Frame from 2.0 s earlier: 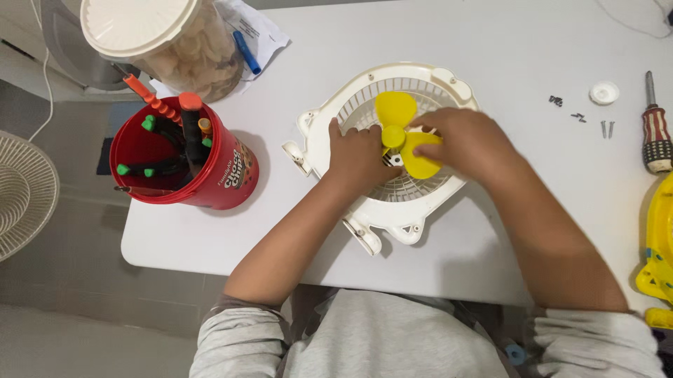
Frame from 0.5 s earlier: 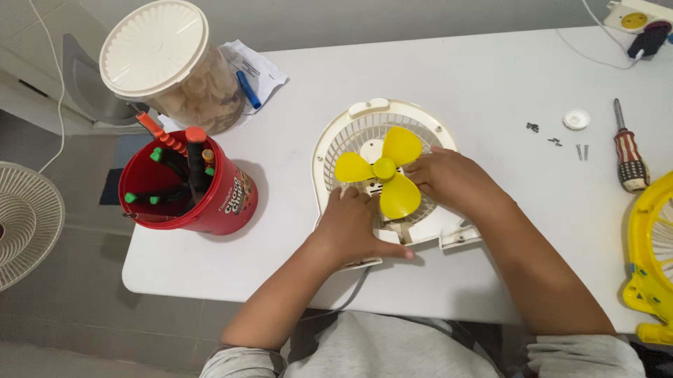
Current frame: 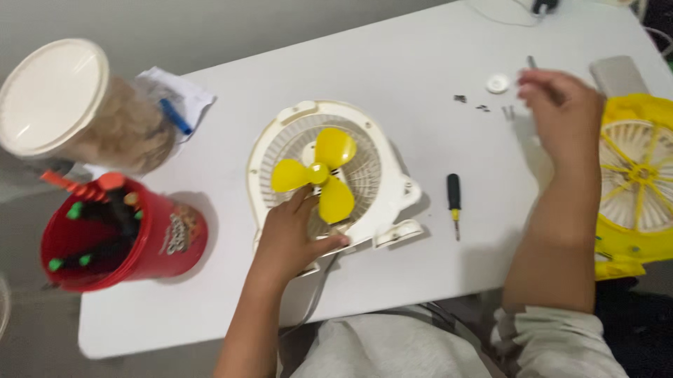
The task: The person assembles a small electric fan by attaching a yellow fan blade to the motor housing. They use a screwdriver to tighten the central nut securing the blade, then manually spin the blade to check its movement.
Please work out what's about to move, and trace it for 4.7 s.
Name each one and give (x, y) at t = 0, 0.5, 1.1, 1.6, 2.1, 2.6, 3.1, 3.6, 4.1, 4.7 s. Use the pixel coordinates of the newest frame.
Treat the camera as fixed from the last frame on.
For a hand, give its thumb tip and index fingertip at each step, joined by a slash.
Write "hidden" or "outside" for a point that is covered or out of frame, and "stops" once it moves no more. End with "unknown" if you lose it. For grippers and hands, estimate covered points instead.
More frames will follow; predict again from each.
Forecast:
white fan housing with grille: (324, 181) (332, 187) (346, 188) stops
yellow three-blade propeller: (318, 173) (323, 178) (341, 175) (341, 175) (341, 175) (341, 175) (344, 173) (343, 172) stops
small dark screw: (484, 107) (484, 107) (484, 107) (484, 107) hidden hidden hidden hidden hidden (368, 237)
left hand: (349, 243)/(320, 196) (349, 251)/(325, 199) (347, 258)/(335, 199) (347, 256)/(335, 201) (350, 256)/(335, 199) (353, 236)/(336, 198) (354, 231)/(335, 200) (330, 229)/(330, 194) (366, 246)/(367, 216) (355, 244)/(359, 239)
right hand: (518, 93)/(518, 77) (520, 113)/(517, 107) (513, 111)/(511, 115) (513, 114)/(510, 110) (481, 111)/(475, 101) (484, 111)/(480, 112) (488, 117)/(478, 113) (487, 115)/(483, 111) (402, 189)/(418, 174) (363, 242)/(377, 239)

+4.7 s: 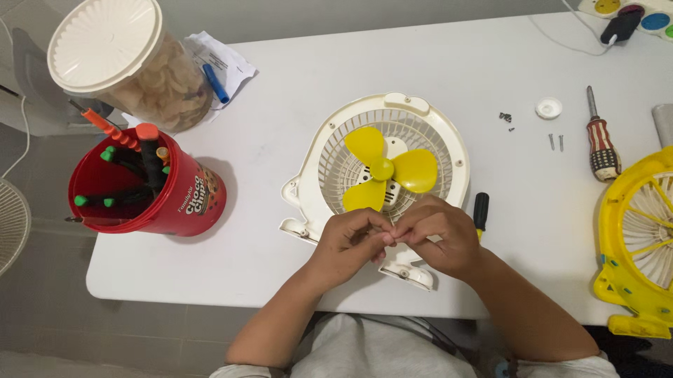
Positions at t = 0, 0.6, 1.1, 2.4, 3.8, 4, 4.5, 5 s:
small dark screw: (394, 235) (410, 204) (412, 202) hidden hidden hidden hidden hidden
left hand: (389, 237)/(393, 233) (356, 228)/(361, 217) (349, 221)/(351, 217) (327, 199)/(329, 197) (286, 178)/(280, 171) (290, 179)/(284, 172) (293, 180)/(287, 172) (297, 181)/(291, 171)
right hand: (398, 237)/(415, 235) (417, 208)/(413, 204) (412, 205)/(417, 193) (382, 219)/(372, 213) (371, 218)/(370, 209) (379, 211)/(369, 210) (369, 205)/(360, 210) (370, 205)/(363, 209)

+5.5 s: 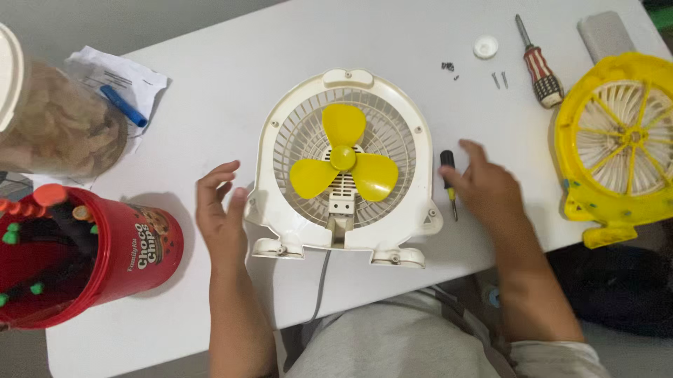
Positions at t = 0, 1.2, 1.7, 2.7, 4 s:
black and yellow screwdriver: (450, 183) (425, 269) (402, 250) (385, 245) (396, 212)
left hand: (245, 189)/(231, 175) (387, 281)/(377, 281) (370, 267)/(364, 267) (349, 260)/(344, 260) (354, 235)/(351, 235)
right hand: (443, 174)/(464, 148) (443, 277)/(446, 245) (418, 254)/(411, 228) (411, 233)/(400, 205) (413, 211)/(407, 195)

